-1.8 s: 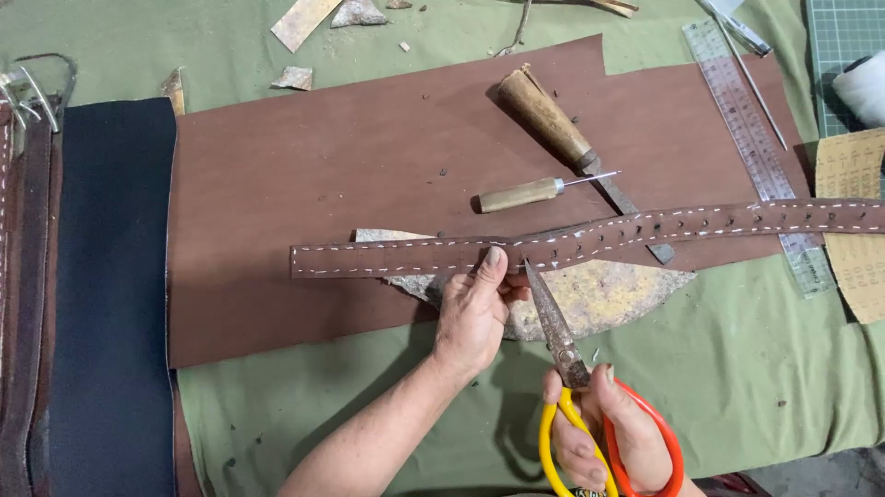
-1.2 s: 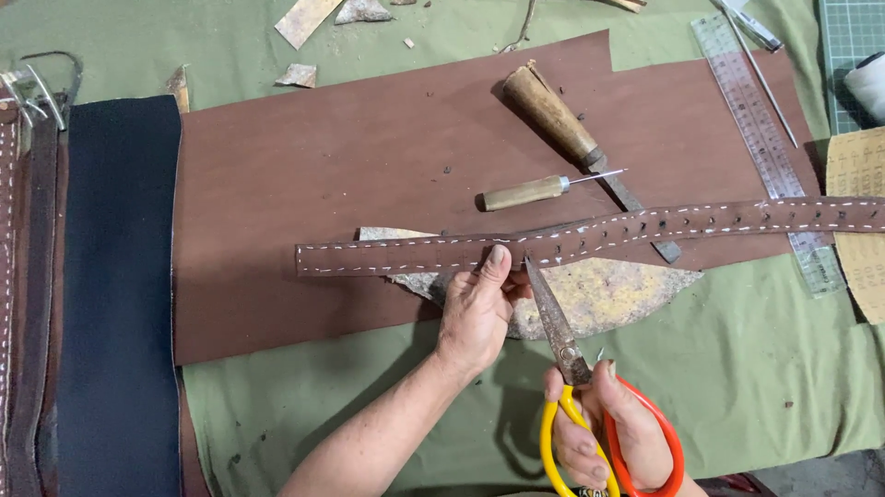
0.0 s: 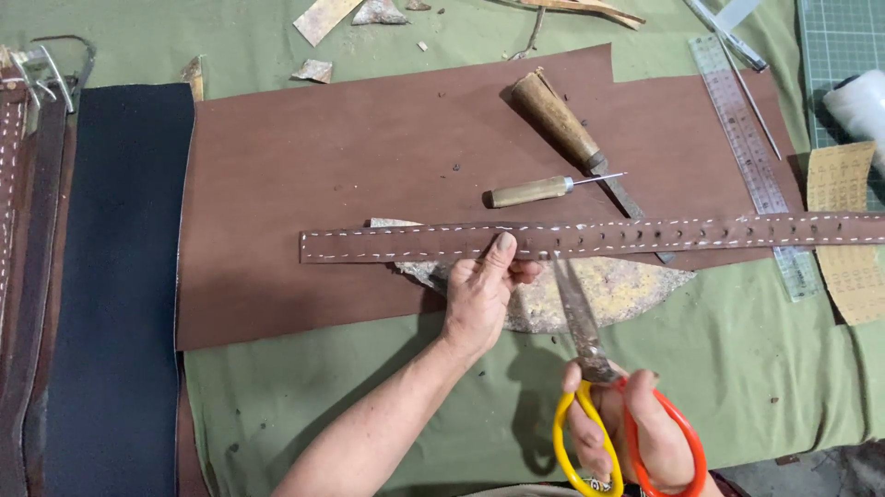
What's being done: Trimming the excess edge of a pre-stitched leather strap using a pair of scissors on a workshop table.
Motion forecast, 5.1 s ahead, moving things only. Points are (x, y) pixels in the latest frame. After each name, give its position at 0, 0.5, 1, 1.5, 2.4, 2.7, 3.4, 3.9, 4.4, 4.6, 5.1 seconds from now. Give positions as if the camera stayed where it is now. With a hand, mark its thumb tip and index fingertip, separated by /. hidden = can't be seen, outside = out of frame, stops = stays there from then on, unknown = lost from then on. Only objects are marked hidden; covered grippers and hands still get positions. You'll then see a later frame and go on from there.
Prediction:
scissors with yellow and orange handles: (596, 370) (581, 355) (579, 356) (577, 356) (587, 352) (596, 355) (590, 353) (577, 343) (572, 347) (567, 352) (580, 357)
brown stitched leather strap with holes: (602, 237) (600, 237) (598, 237) (599, 236) (614, 249) (617, 258) (611, 268) stops
left hand: (509, 242)/(520, 260) (510, 245)/(525, 257) (511, 245)/(526, 262) (517, 249)/(528, 261) (524, 252)/(524, 294) (527, 253)/(519, 299) (522, 257)/(514, 299) (505, 249)/(528, 268) (547, 290)/(575, 291) (545, 289)/(570, 298) (503, 244)/(514, 258)
right hand: (648, 368)/(561, 393) (620, 352)/(547, 378) (612, 353)/(546, 377) (606, 352)/(547, 375) (599, 359)/(562, 380) (608, 358)/(574, 383) (595, 368)/(581, 395) (583, 351)/(563, 377) (578, 350)/(555, 375) (565, 363)/(550, 383) (586, 366)/(563, 392)

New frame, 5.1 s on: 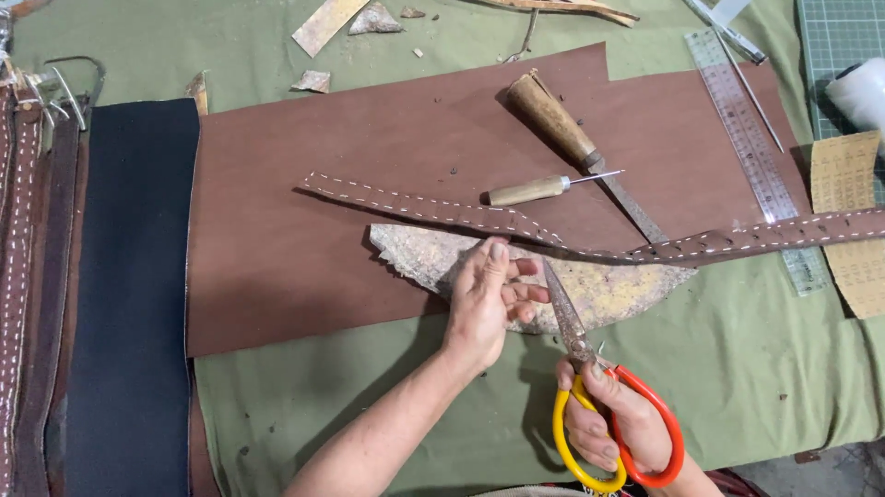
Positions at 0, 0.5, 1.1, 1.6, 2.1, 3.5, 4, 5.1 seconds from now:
scissors with yellow and orange handles: (582, 356) (581, 380) (582, 359) (586, 355) (593, 356) (573, 340) (571, 344) (636, 360)
brown stitched leather strap with holes: (597, 254) (597, 257) (605, 262) (609, 262) (605, 261) (606, 267) stops
left hand: (501, 245)/(514, 259) (502, 227)/(502, 245) (515, 244)/(517, 261) (520, 247)/(521, 270) (521, 247)/(524, 274) (530, 277)/(569, 268) (537, 274)/(571, 284) (517, 260)/(517, 277)
right hand: (588, 365)/(566, 391) (639, 394)/(550, 397) (625, 360)/(552, 376) (631, 347)/(556, 380) (631, 344)/(568, 388) (590, 341)/(563, 372) (580, 351)/(556, 378) (624, 394)/(616, 359)

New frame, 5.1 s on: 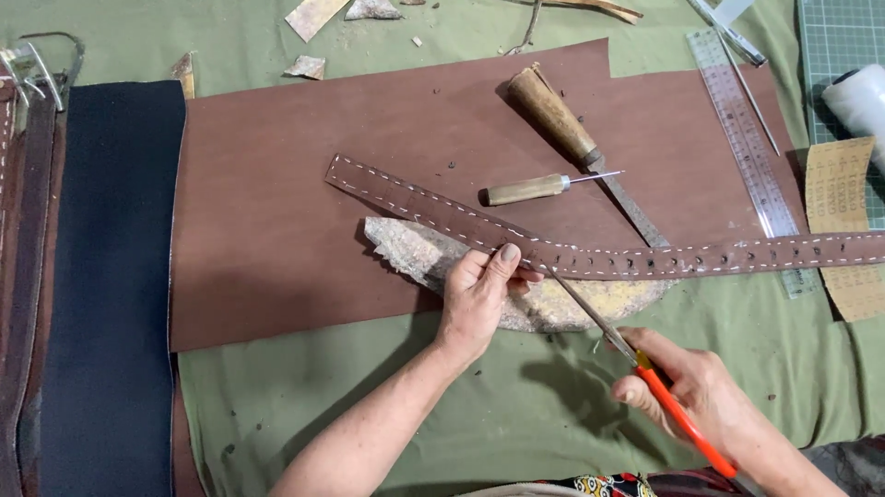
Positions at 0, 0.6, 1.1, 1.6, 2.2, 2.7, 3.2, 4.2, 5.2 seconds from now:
scissors with yellow and orange handles: (631, 353) (635, 345) (647, 336) (644, 324) (619, 351) (615, 335) (597, 332) (616, 328) (600, 337)
brown stitched leather strap with holes: (606, 264) (605, 264) (607, 264) (612, 264) (609, 259) (627, 218) (636, 203) (635, 186) (658, 197)
left hand: (515, 252)/(514, 269) (518, 253)/(521, 273) (526, 261)/(523, 292) (526, 262)/(516, 289) (514, 245)/(516, 259) (516, 212)/(515, 231) (530, 221)/(542, 227) (532, 226)/(539, 233) (524, 217)/(531, 235)
right hand: (618, 387)/(611, 352) (617, 372)/(647, 376) (627, 374)/(659, 346) (635, 344)/(670, 338) (644, 364)/(589, 374) (655, 343)/(576, 354) (638, 327)/(558, 353) (639, 333)/(580, 369) (651, 330)/(567, 371)

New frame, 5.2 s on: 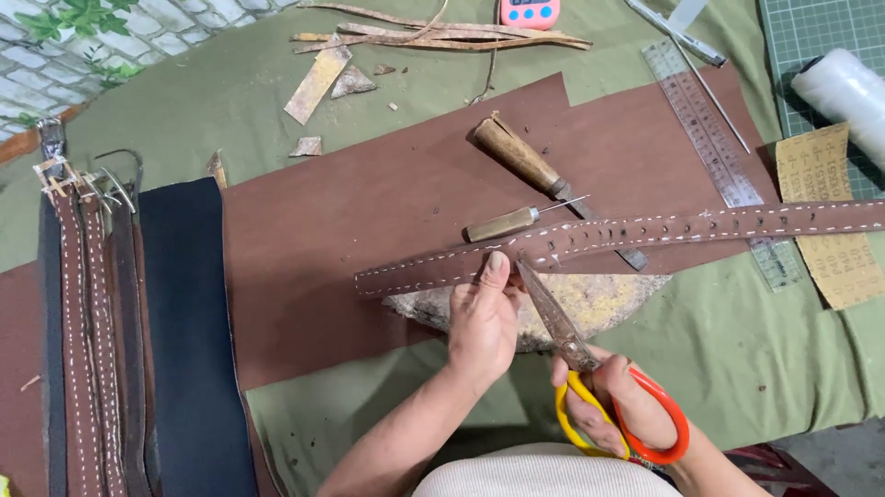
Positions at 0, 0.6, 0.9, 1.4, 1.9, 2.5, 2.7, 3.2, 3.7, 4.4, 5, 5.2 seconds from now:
scissors with yellow and orange handles: (578, 358) (581, 352) (583, 351) (583, 350) (579, 348) (564, 347) (573, 351) (561, 339) (543, 340) (562, 346) (554, 346) (552, 344)
brown stitched leather strap with holes: (614, 233) (613, 231) (603, 228) (605, 227) (586, 213) (585, 206) (584, 211) (593, 215) (581, 217) (564, 225) (570, 227) (573, 226)
left hand: (502, 261)/(510, 276) (504, 263)/(507, 288) (504, 258)/(511, 271) (504, 255)/(494, 303) (509, 258)/(512, 253) (500, 264)/(515, 300) (499, 266)/(512, 298) (495, 269)/(486, 312) (502, 281)/(532, 286) (459, 270)/(471, 263) (476, 264)/(484, 266) (482, 270)/(490, 271)
right hand: (615, 352)/(556, 386) (627, 349)/(557, 383) (622, 349)/(559, 377) (619, 349)/(557, 372) (611, 344)/(555, 371) (571, 354)/(542, 374) (563, 367)/(560, 376) (545, 351)/(563, 379) (539, 355)/(538, 378) (585, 339)/(540, 375) (580, 342)/(533, 371) (579, 343)/(530, 369)

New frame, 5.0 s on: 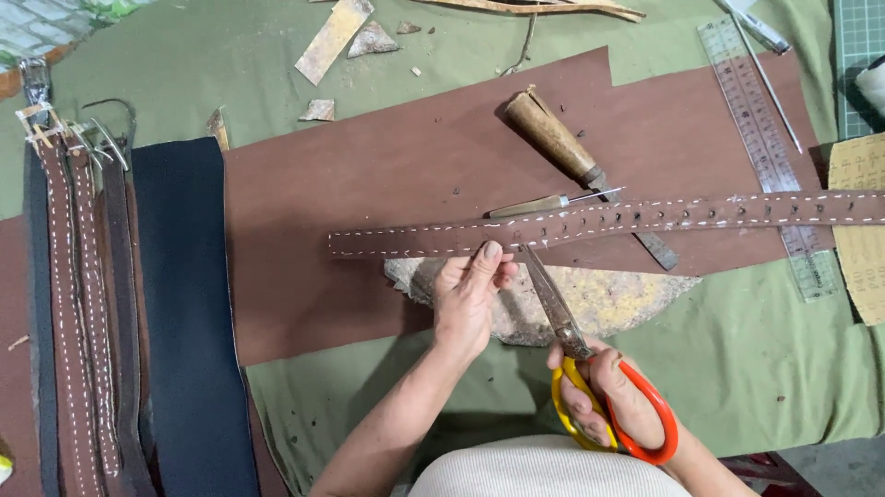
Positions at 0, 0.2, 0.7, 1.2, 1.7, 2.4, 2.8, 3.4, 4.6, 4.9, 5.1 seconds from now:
scissors with yellow and orange handles: (574, 345) (572, 343) (570, 345) (569, 340) (552, 330) (551, 339) (553, 337) (567, 348) (557, 353) stops
brown stitched leather strap with holes: (600, 220) (603, 219) (607, 226) (600, 228) (601, 233) (601, 235) (601, 235) (600, 233) (595, 204) (592, 202) (590, 196)
left hand: (495, 253)/(503, 255) (500, 259)/(509, 261) (503, 261)/(513, 262) (506, 262)/(500, 285) (483, 249)/(486, 259) (516, 287)/(552, 286) (518, 289)/(551, 288) (489, 248)/(494, 264) (498, 268)/(493, 311) (494, 266)/(501, 303) (490, 258)/(493, 289)
right hand: (604, 344)/(548, 368) (604, 346)/(546, 366) (592, 351)/(543, 368) (571, 352)/(555, 376) (553, 330)/(535, 355) (560, 339)/(569, 398) (557, 348)/(541, 368) (598, 340)/(540, 374) (582, 350)/(534, 375) (580, 349)/(536, 380) (589, 337)/(539, 376)

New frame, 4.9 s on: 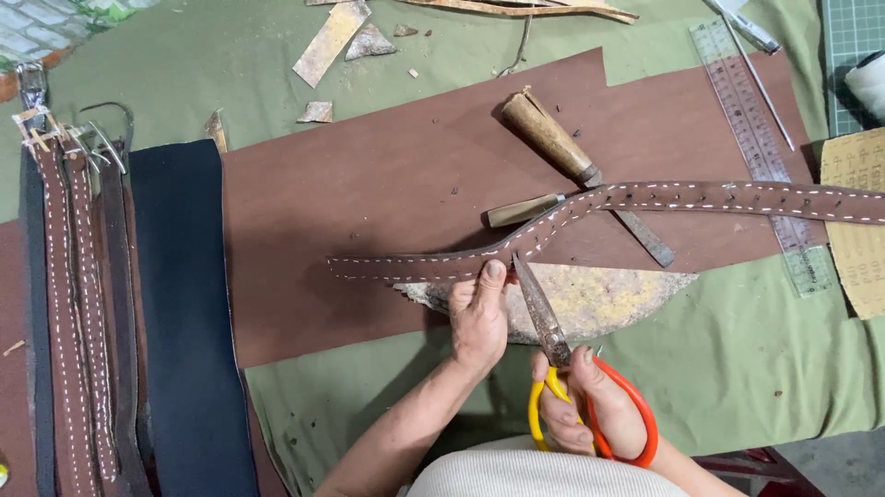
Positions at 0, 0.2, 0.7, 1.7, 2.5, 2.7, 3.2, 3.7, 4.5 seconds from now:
scissors with yellow and orange handles: (557, 353) (560, 349) (559, 349) (552, 351) (569, 331) (570, 331) (561, 341) (599, 335) (591, 346)
brown stitched leather strap with holes: (592, 200) (589, 195) (590, 195) (568, 185) (606, 185) (606, 185) (606, 185) (609, 185) (621, 198)
left hand: (495, 265)/(502, 302) (491, 258)/(494, 288) (490, 255)/(501, 266) (505, 271)/(506, 255) (543, 276)/(576, 293) (548, 279)/(584, 273) (550, 278)/(571, 289) (561, 269)/(564, 264) (532, 253)/(526, 308)
right hand: (582, 347)/(538, 378) (591, 335)/(541, 374) (592, 334)/(539, 377) (578, 341)/(538, 375) (582, 328)/(548, 349) (585, 328)/(551, 351) (574, 335)/(548, 356) (615, 338)/(582, 362) (611, 350)/(565, 365)

